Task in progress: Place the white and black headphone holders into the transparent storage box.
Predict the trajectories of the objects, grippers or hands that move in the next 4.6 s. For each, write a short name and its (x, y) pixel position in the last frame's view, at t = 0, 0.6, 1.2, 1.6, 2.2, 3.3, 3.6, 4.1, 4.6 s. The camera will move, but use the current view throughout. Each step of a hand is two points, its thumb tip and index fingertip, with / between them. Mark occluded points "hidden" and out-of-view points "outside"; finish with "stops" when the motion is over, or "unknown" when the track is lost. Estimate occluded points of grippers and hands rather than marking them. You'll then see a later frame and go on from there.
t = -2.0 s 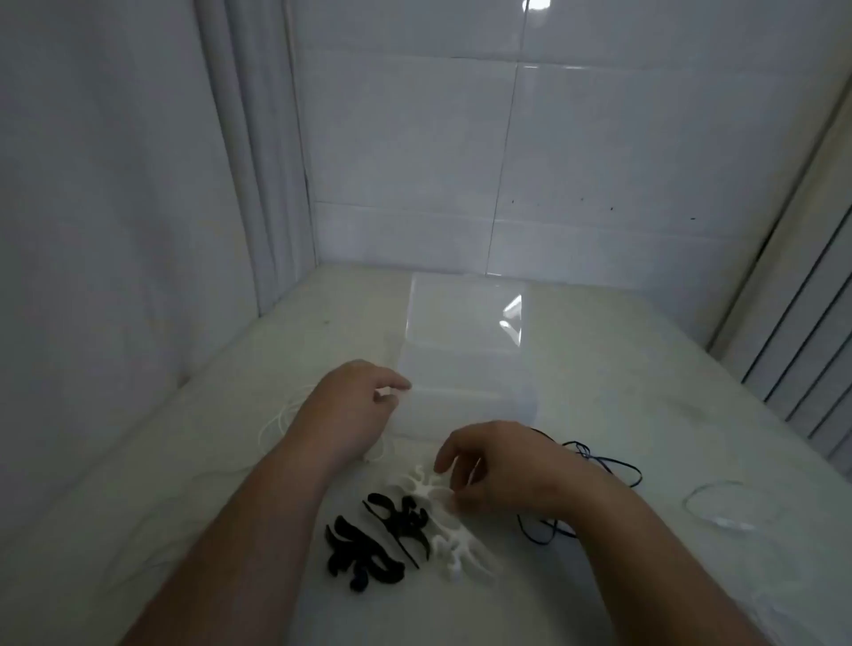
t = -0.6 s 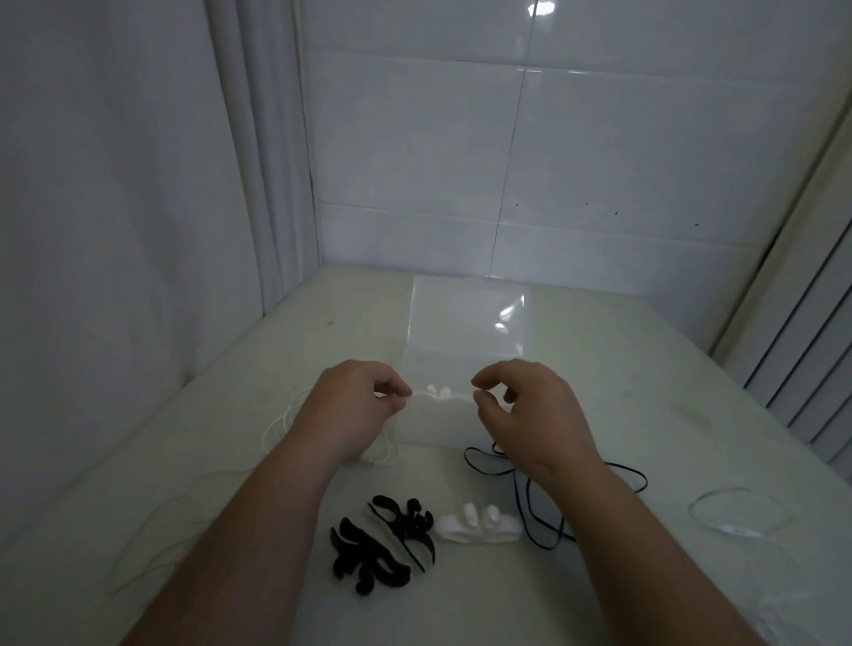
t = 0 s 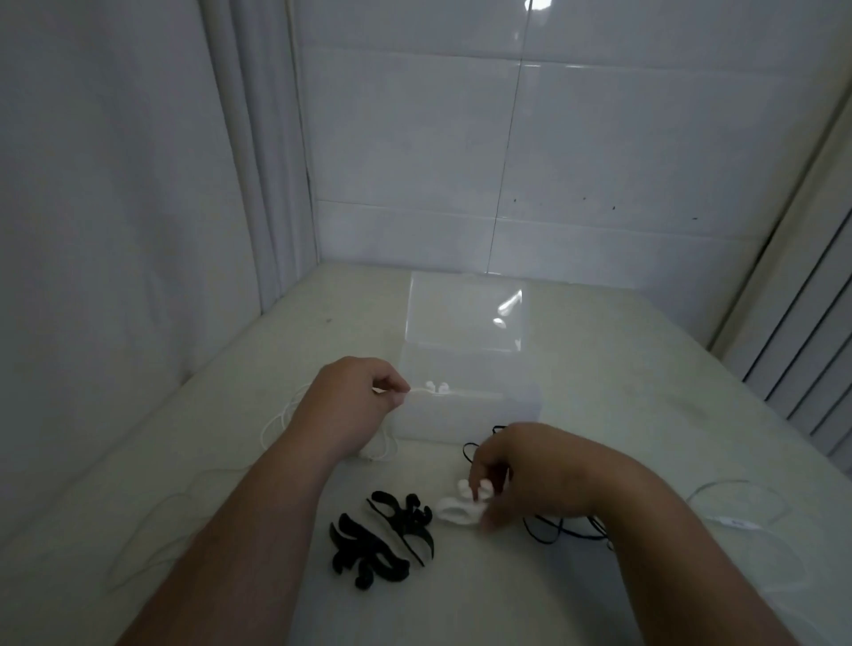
white headphone holder: (467, 507) (473, 356) hidden hidden hidden hidden hidden hidden hidden
black headphone holder with white backing: (405, 519) (405, 519) (405, 519) (421, 517) (469, 354) (479, 389) stops
black headphone holder: (366, 551) (366, 551) (366, 551) (366, 551) (366, 551) (366, 551) (366, 551) (381, 531) (476, 373)
left hand: (402, 391)/(409, 389) (394, 387)/(410, 389) (396, 386)/(411, 387) (395, 386)/(411, 388) (396, 389)/(410, 390) (411, 401)/(407, 400) (416, 402)/(411, 398) (408, 397)/(415, 396) (405, 396)/(410, 397)
right hand: (479, 524)/(479, 497) (483, 367)/(488, 349) (438, 437)/(436, 434) (432, 531)/(407, 485) (487, 357)/(480, 344) (445, 421)/(441, 422) (407, 522)/(403, 493) (418, 519)/(409, 497) (491, 389)/(493, 388)

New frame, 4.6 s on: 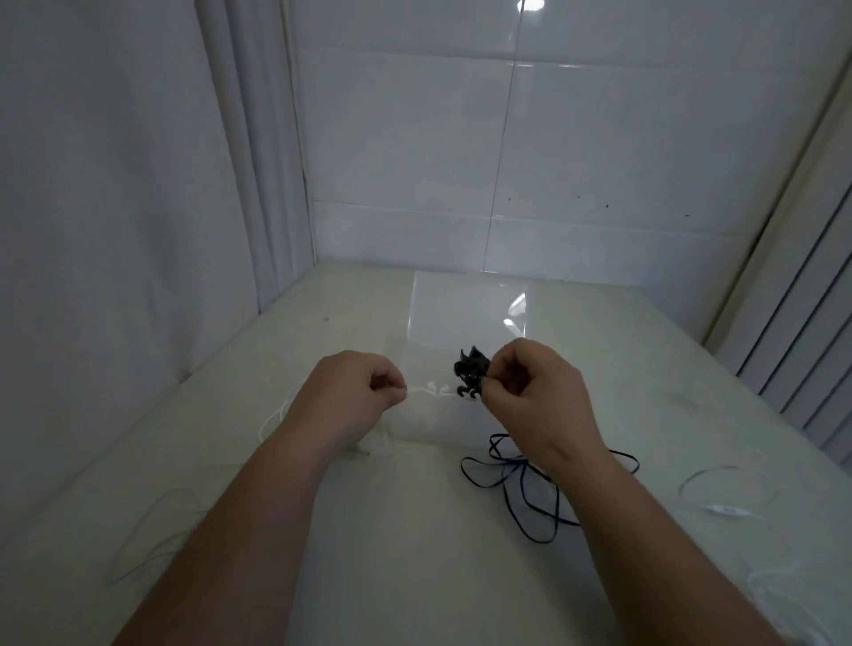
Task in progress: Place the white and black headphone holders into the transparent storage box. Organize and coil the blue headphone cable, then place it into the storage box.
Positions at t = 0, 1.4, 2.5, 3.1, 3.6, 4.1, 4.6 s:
black headphone holder: (473, 366) (444, 386) stops
blue headphone cable: (535, 482) (542, 476) (483, 481) (473, 480) (511, 459) (512, 443) (511, 463)
left hand: (403, 390)/(408, 391) (471, 451)/(471, 453) (439, 377)/(442, 384) (433, 412)/(454, 415) (466, 407)/(461, 393) (329, 308)/(338, 319) (348, 307)/(355, 322)
right hand: (487, 382)/(489, 380) (519, 353)/(512, 353) (462, 454)/(485, 465) (492, 477)/(501, 481) (489, 368)/(498, 380) (535, 376)/(510, 380) (546, 328)/(525, 342)

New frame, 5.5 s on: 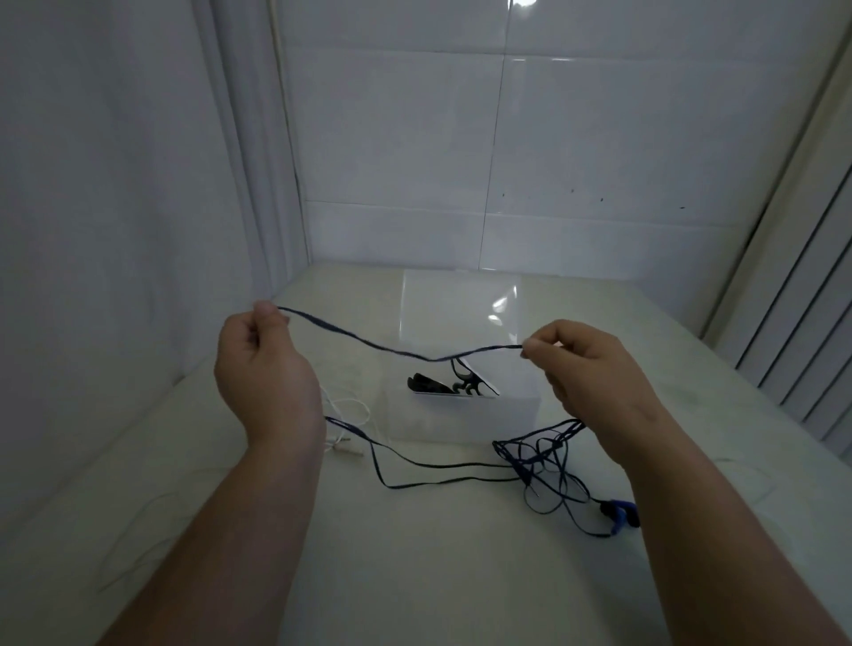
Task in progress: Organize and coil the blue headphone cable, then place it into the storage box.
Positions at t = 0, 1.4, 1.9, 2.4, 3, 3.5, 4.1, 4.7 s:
blue headphone cable: (513, 446) (515, 447) (509, 443) (500, 453) (498, 444) (491, 443) (491, 452) (482, 457)
left hand: (256, 302)/(285, 323) (274, 309)/(308, 329) (302, 317)/(294, 310) (455, 359)/(455, 379) (349, 310)/(368, 336) (408, 340)/(416, 352) stops
right hand: (527, 340)/(520, 354) (539, 378)/(526, 392) (533, 337)/(516, 339) (504, 346)/(486, 348) (508, 380)/(498, 348) (509, 354)/(506, 326) (508, 340)/(517, 321) (490, 364)/(495, 348)

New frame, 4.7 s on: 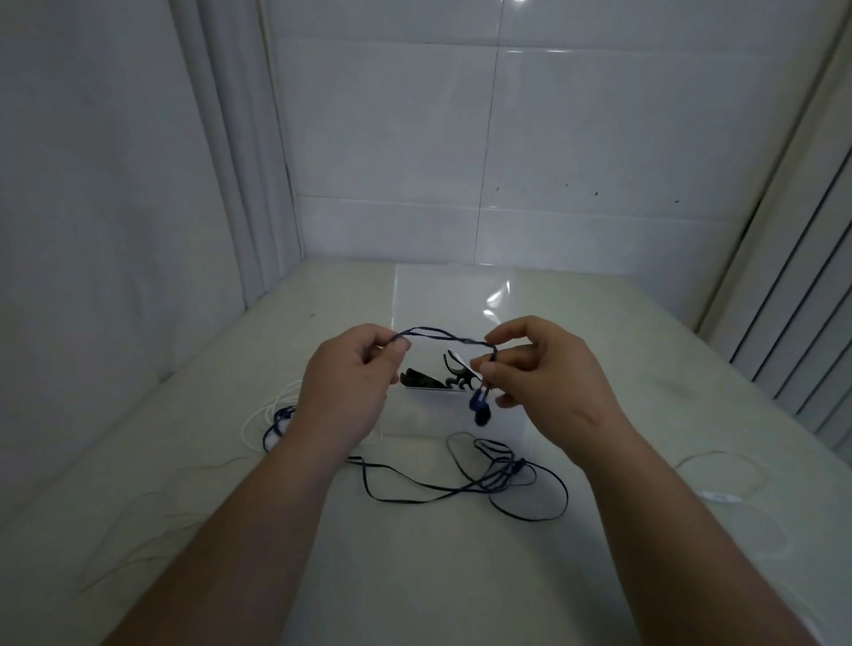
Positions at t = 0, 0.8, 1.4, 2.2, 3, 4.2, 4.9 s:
blue headphone cable: (473, 453) (472, 457) (472, 420) (463, 409) (467, 369) (476, 398) (470, 389)
left hand: (401, 337)/(407, 348) (443, 472)/(423, 461) (446, 413)/(437, 421) (414, 350)/(436, 345) (358, 339)/(373, 334) (465, 395)/(471, 393) (458, 391)/(458, 390)
right hand: (481, 360)/(485, 343) (526, 373)/(510, 359) (529, 365)/(514, 343) (464, 407)/(473, 342) (507, 376)/(485, 352) (489, 387)/(474, 360) (497, 392)/(480, 363)

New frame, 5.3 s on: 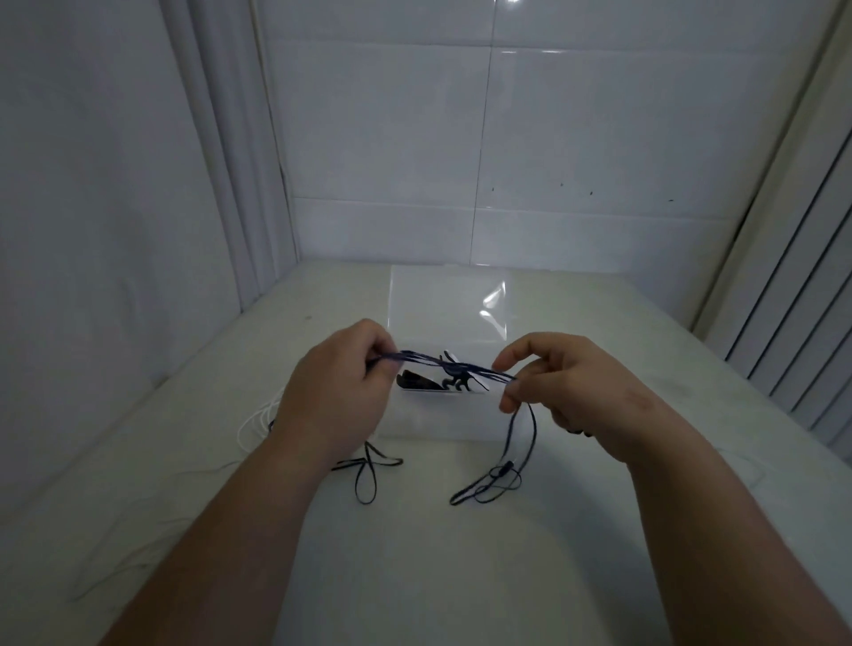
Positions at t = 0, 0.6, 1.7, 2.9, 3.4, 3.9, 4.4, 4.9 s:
blue headphone cable: (450, 366) (442, 343) (445, 359) (425, 325) (454, 347) (448, 336) (440, 364) (436, 378)
left hand: (395, 350)/(394, 355) (379, 321)/(367, 369) (402, 342)/(407, 354) (366, 306)/(392, 329) (392, 361)/(389, 381) (406, 344)/(423, 364) (405, 340)/(416, 334) (395, 325)/(413, 323)
right hand: (512, 388)/(498, 371) (517, 332)/(547, 382) (494, 362)/(499, 402) (496, 354)/(502, 389) (601, 305)/(577, 333) (593, 298)/(571, 333) (484, 387)/(480, 369) (433, 425)/(432, 416)

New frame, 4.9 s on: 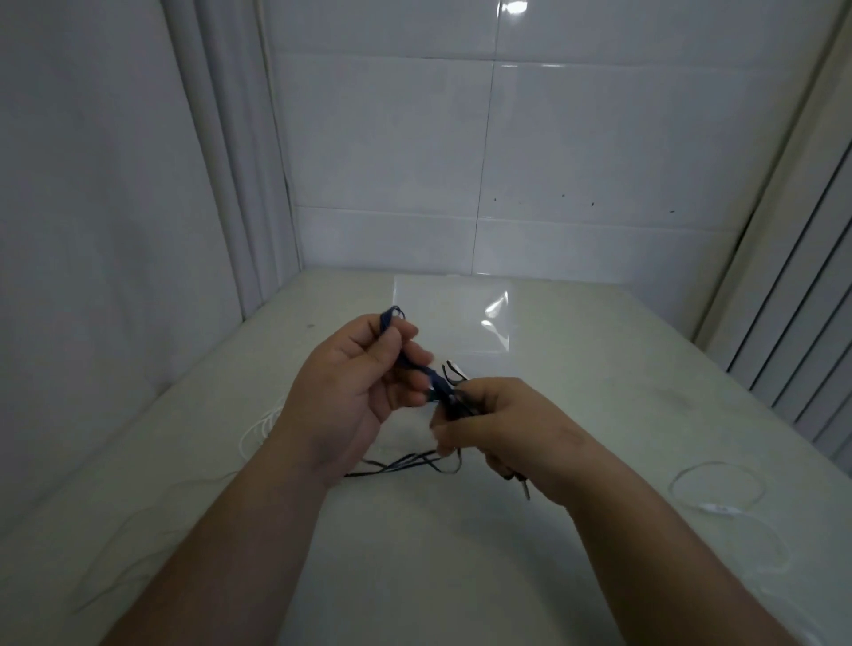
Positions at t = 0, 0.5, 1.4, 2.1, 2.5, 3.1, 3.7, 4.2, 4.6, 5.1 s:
blue headphone cable: (439, 389) (435, 373) (438, 389) (441, 384) (441, 356) (439, 364) (431, 352) (411, 357) (403, 386) (416, 391)
white earphones: (261, 432) (357, 494) stops
left hand: (399, 335)/(417, 334) (297, 312)/(321, 317) (331, 310)/(340, 328) (362, 328)/(353, 342) (323, 330)/(327, 309) (301, 334)/(287, 350) (317, 306)/(325, 296) (287, 306)/(294, 295) (303, 326)/(297, 322) (266, 318)/(295, 340)
right hand: (436, 436)/(435, 427) (495, 403)/(505, 426) (501, 362)/(494, 393) (503, 360)/(509, 381) (535, 353)/(531, 378) (544, 370)/(530, 383) (524, 362)/(527, 402) (507, 365)/(521, 413) (493, 390)/(509, 438) (502, 385)/(505, 422)

